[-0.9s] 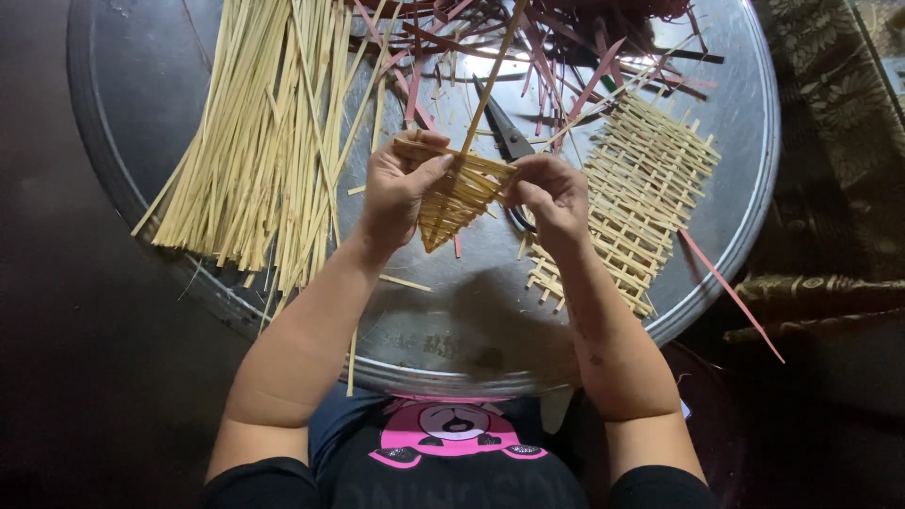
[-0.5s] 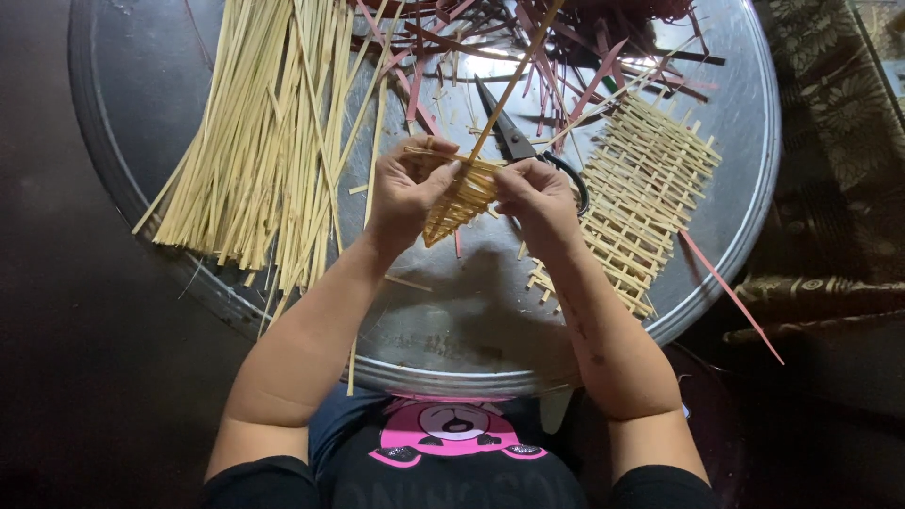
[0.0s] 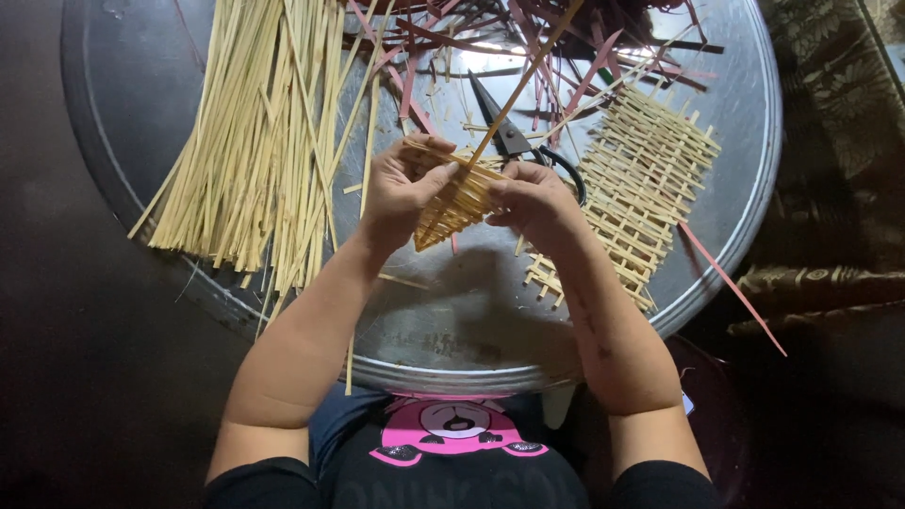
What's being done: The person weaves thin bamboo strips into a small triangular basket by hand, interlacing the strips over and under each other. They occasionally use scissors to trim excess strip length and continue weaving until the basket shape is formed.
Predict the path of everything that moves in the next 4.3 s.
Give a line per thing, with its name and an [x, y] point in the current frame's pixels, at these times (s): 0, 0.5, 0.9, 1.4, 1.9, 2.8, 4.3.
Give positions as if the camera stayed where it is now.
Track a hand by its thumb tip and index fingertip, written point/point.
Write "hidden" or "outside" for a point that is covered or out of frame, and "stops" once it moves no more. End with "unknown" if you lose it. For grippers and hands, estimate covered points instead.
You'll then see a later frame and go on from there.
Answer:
left hand: [456, 164]/[452, 148] [447, 153]/[442, 138] [445, 149]/[437, 134] [449, 156]/[442, 139] [448, 156]/[444, 139] [445, 158]/[444, 146] [475, 186]/[471, 169]
right hand: [491, 183]/[497, 189] [525, 170]/[505, 179] [516, 164]/[503, 177] [510, 171]/[505, 184] [501, 190]/[500, 190] [472, 191]/[480, 167] [477, 199]/[477, 196]

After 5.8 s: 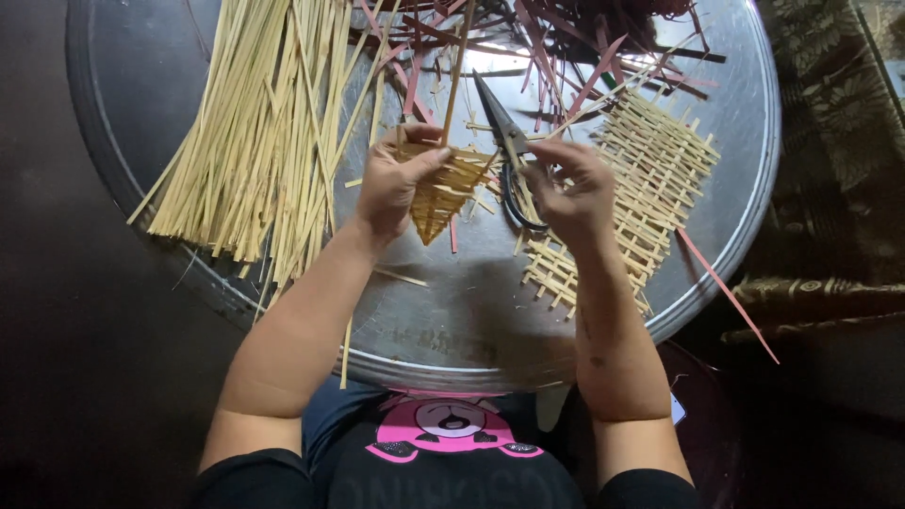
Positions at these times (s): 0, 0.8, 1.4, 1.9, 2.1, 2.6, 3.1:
triangular woven bamboo basket: [443, 185] [442, 197] [446, 198] [464, 167] [463, 172] [458, 196] [473, 157]
left hand: [457, 149]/[443, 132] [433, 140]/[448, 132] [462, 163]/[453, 135] [464, 152]/[422, 109] [482, 174]/[489, 155] [474, 170]/[469, 174] [467, 161]/[421, 114]
right hand: [518, 171]/[526, 151] [491, 178]/[491, 173] [492, 180]/[492, 187] [507, 163]/[501, 168] [498, 167]/[493, 169] [489, 182]/[487, 172] [525, 157]/[526, 155]

